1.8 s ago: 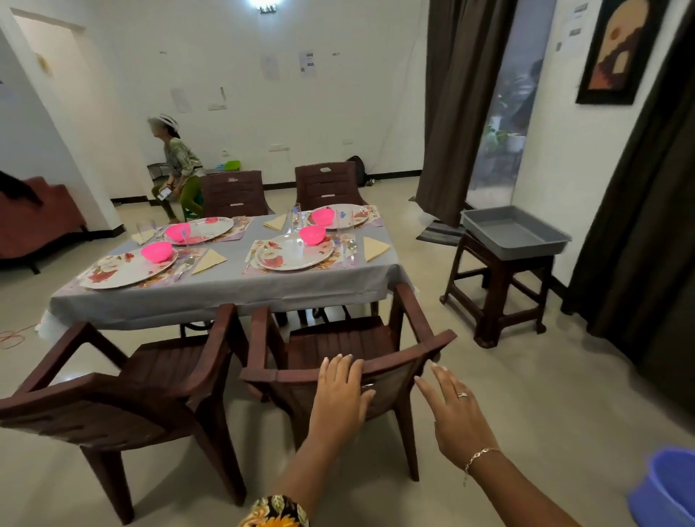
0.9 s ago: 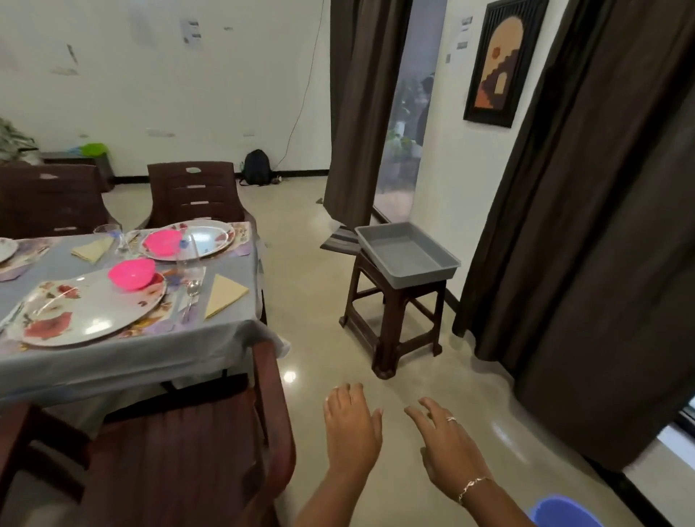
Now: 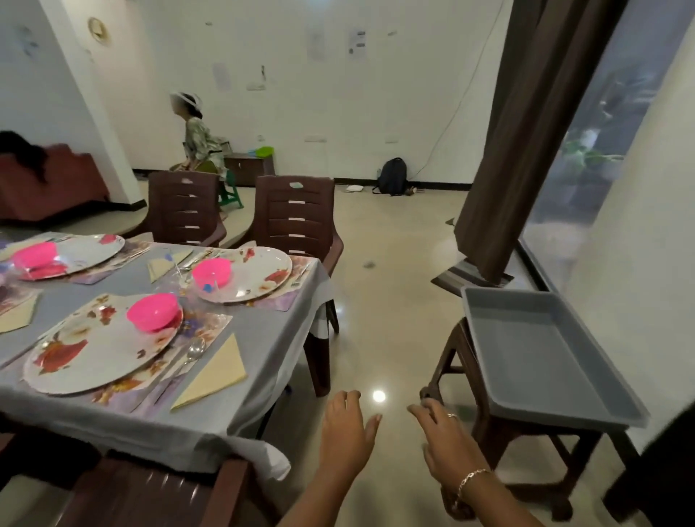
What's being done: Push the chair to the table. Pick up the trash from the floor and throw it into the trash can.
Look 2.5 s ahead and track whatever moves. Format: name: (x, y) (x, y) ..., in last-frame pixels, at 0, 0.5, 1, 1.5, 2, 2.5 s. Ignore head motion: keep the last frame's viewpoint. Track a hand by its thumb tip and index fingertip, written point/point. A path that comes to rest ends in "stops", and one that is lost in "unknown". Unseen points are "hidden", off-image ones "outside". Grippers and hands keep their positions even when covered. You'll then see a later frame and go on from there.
left hand: (379, 409)/(362, 387) (367, 277)/(356, 272) (385, 227)/(377, 226) (375, 202)/(368, 204) (368, 194)/(362, 197) (362, 220)/(358, 224)
right hand: (425, 437)/(406, 400) (389, 298)/(383, 282) (403, 232)/(398, 223) (395, 205)/(389, 200) (388, 200)/(384, 199) (375, 228)/(371, 228)

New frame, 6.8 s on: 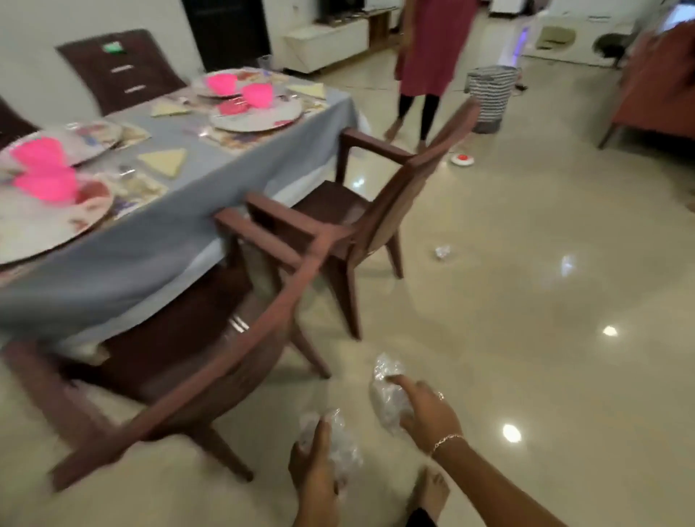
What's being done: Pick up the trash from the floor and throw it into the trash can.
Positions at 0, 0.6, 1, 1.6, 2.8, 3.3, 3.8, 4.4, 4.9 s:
crumpled clear plastic wad: (335, 443) outside outside outside outside outside outside outside hidden
crumpled clear plastic bag: (389, 393) outside outside outside outside outside outside hidden hidden
left hand: (332, 411)/(333, 425) outside outside outside outside outside outside outside outside
right hand: (407, 410)/(382, 373) outside outside outside outside outside outside outside outside

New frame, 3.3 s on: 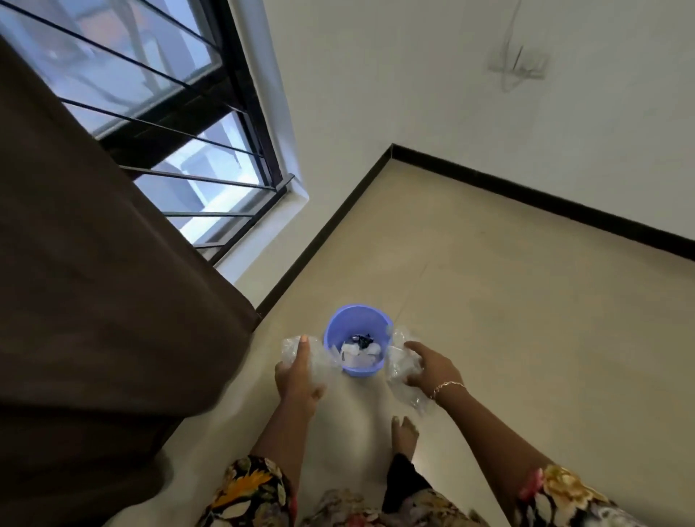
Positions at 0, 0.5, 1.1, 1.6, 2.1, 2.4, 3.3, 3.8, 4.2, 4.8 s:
crumpled clear plastic wad: (309, 362) (323, 337) (351, 309) hidden hidden hidden hidden hidden hidden hidden
crumpled clear plastic bag: (403, 367) (371, 329) hidden hidden hidden hidden hidden hidden hidden hidden
left hand: (306, 335)/(305, 353) (316, 318)/(318, 331) (341, 307)/(339, 314) (402, 276)/(381, 271) (618, 307)/(601, 286) outside outside outside outside outside
right hand: (405, 382)/(404, 346) (371, 333)/(373, 316) (384, 335)/(393, 325) (437, 307)/(452, 299) (640, 378)/(655, 381) outside outside outside outside outside

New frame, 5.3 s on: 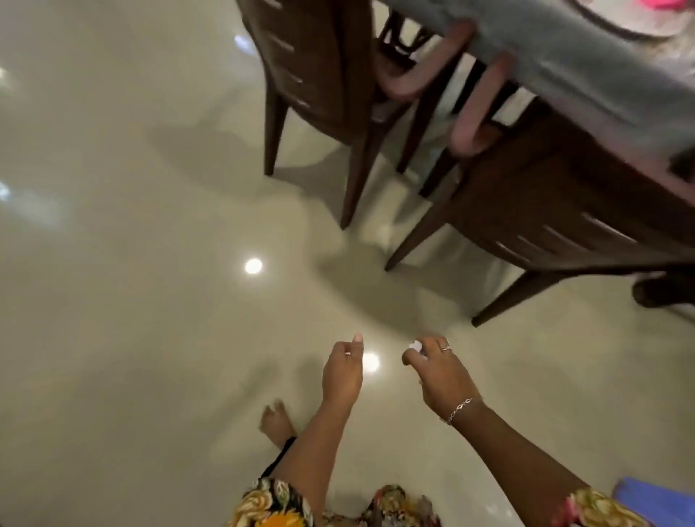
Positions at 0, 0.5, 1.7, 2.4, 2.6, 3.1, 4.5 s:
small crumpled white paper: (415, 348) (670, 467) outside outside outside hidden hidden
left hand: (356, 335)/(360, 352) outside outside outside outside (465, 417)/(453, 436) outside
right hand: (437, 394)/(412, 366) outside outside outside outside (525, 470)/(511, 416) outside

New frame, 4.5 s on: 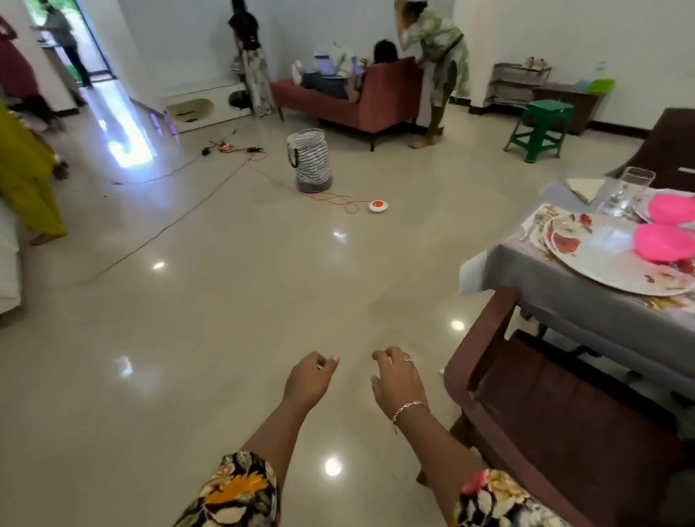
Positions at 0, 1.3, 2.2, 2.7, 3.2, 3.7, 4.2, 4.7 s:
large crumpled white paper ball: hidden (455, 291) (443, 349) (455, 244) (482, 205) (504, 187) (511, 183) (511, 186)
left hand: (333, 356)/(326, 370) (436, 245)/(430, 248) (428, 297)/(422, 299) (456, 233)/(452, 241) (487, 205)/(486, 208) (508, 181)/(505, 192) (511, 181)/(509, 189) (514, 183)/(512, 193)
right hand: (373, 374)/(373, 353) (446, 294)/(453, 295) (441, 348)/(449, 354) (449, 244)/(455, 244) (480, 207)/(488, 203) (517, 221)/(521, 221) (512, 240)/(519, 241) (519, 229)/(524, 231)

